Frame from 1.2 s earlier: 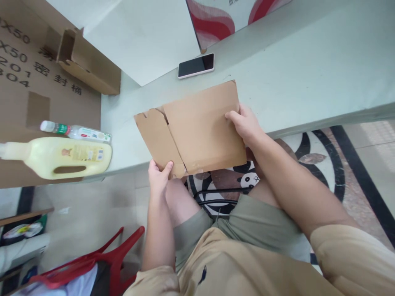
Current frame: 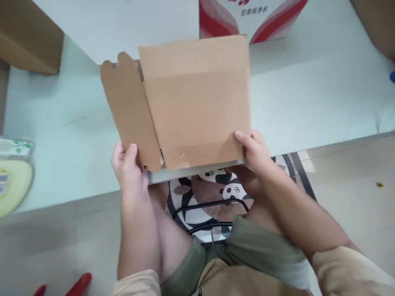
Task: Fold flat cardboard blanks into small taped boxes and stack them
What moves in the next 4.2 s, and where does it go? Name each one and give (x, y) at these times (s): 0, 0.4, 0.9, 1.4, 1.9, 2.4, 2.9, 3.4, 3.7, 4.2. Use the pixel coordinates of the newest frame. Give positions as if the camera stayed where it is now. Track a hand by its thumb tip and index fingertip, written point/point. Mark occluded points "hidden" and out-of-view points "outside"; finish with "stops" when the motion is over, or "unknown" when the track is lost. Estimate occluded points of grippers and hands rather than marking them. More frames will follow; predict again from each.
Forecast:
flattened brown cardboard box: (182, 105) (184, 105) outside outside outside outside outside hidden hidden hidden
small brown cardboard box: (30, 37) (30, 37) (30, 37) (30, 37) (30, 37) (30, 37) (30, 37) (30, 37) (30, 37) outside
left hand: (138, 144)/(133, 140) (103, 154)/(115, 149) (112, 149)/(116, 152) (115, 150)/(115, 153) (117, 149)/(113, 153) (135, 151)/(131, 153) (121, 137)/(118, 141) (74, 151)/(70, 167) (70, 147)/(75, 164) (51, 159)/(63, 172)
right hand: (232, 132)/(230, 139) (237, 137)/(237, 135) (365, 137)/(385, 147) (295, 107)/(294, 104) (289, 125)/(287, 114) (287, 126)/(287, 114) (285, 130)/(284, 119) (195, 93)/(193, 86) (50, 59)/(16, 37) outside

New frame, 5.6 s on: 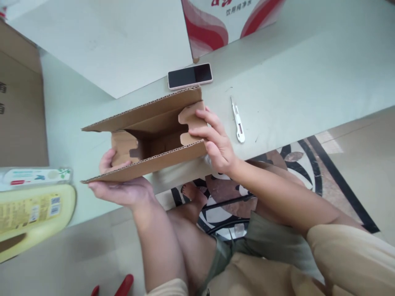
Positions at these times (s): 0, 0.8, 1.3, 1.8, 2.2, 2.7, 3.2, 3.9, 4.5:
small brown cardboard box: (154, 136) (163, 133) (170, 139) (170, 140) (172, 138) (171, 138) (170, 140) (173, 138) (166, 133)
right hand: (206, 146)/(185, 135) (202, 142)/(203, 107) (197, 136)/(195, 109) (201, 137)/(196, 125) (199, 134)/(195, 123) (201, 139)/(194, 118) (202, 145)/(192, 125) (200, 142)/(192, 130) (211, 120)/(203, 100)

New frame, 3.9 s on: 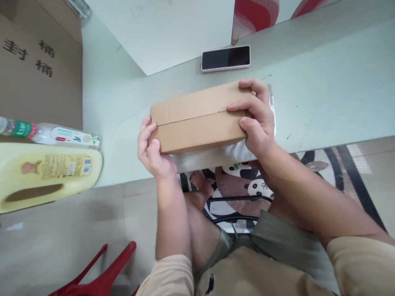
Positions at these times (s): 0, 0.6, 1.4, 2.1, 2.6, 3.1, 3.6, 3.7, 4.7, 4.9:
small brown cardboard box: (200, 118) (192, 114) (167, 86) (210, 114) (199, 122) stops
white utility knife: (273, 109) (273, 109) (273, 109) (273, 109) (273, 109) (273, 109) (243, 111) (245, 111) (277, 97) (335, 110)
left hand: (153, 139)/(155, 126) (142, 142)/(145, 128) (148, 129)/(165, 123) (196, 135)/(199, 132) (184, 149)/(193, 133) (178, 148)/(189, 133) stops
right hand: (238, 122)/(227, 111) (249, 102)/(243, 80) (227, 128)/(208, 98) (228, 134)/(214, 108) (212, 145)/(196, 126) (239, 118)/(226, 111) (244, 128)/(241, 122) (249, 125)/(244, 123) (255, 101)/(256, 100) (298, 102)/(292, 105)

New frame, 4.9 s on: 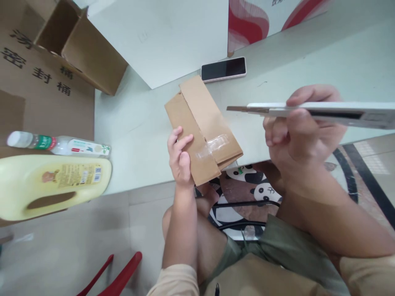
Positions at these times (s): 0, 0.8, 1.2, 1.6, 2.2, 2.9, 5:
small brown cardboard box: (202, 130) (202, 129) (203, 129) (201, 129) (197, 132) (194, 123) (205, 146)
white utility knife: (321, 113) (280, 182) (266, 192) (292, 188) (268, 107) (266, 111) (266, 111)
left hand: (182, 155)/(191, 138) (185, 155)/(193, 139) (183, 153)/(191, 138) (182, 154)/(188, 137) (176, 152)/(181, 138) (153, 146)/(168, 142) unknown
right hand: (287, 107)/(283, 110) (239, 164)/(247, 177) (236, 174)/(249, 188) (270, 183)/(279, 197) (252, 121)/(263, 99) (239, 133)/(236, 137) (265, 119)/(264, 134)

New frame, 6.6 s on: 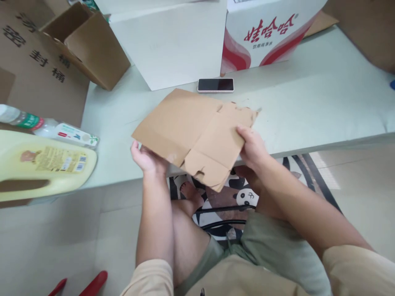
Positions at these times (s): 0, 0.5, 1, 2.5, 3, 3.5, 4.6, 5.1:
small brown cardboard box: (196, 136) (368, 54) (307, 58) stops
small brown cardboard box: (90, 48) (90, 48) (90, 48) (90, 48) (90, 48) (90, 48) (184, 115) (192, 132)
left hand: (135, 138)/(151, 135) (135, 139)/(155, 138) (135, 136)/(155, 136) (111, 139)/(124, 144) (110, 140)/(125, 147) (102, 148)/(111, 155) (108, 141)/(121, 145) (112, 135)/(129, 123)
right hand: (235, 126)/(232, 131) (382, 81)/outside (290, 91)/(280, 98) unknown

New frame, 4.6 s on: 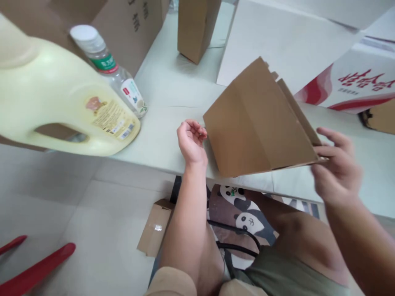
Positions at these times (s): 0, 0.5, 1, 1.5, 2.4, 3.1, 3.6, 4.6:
small brown cardboard box: (259, 123) (255, 159) (236, 138) (226, 140) (232, 144) (234, 92) (237, 121) (233, 142)
white utility knife: (308, 156) (308, 156) (308, 156) (308, 156) (308, 156) (308, 156) (308, 156) (288, 147)
left hand: (181, 118)/(196, 129) (212, 118)/(226, 112) (267, 142)/(260, 137) (271, 146)/(249, 129) (247, 132)/(255, 123) (258, 136)/(253, 141) (266, 155)/(258, 145) (296, 170)/(306, 155)
right hand: (308, 158)/(299, 157) (376, 162)/(353, 173) (340, 160)/(359, 144) (371, 175)/(340, 168) (368, 173)/(364, 149) (350, 185)/(330, 152) (332, 175)/(325, 158) (297, 160)/(292, 150)

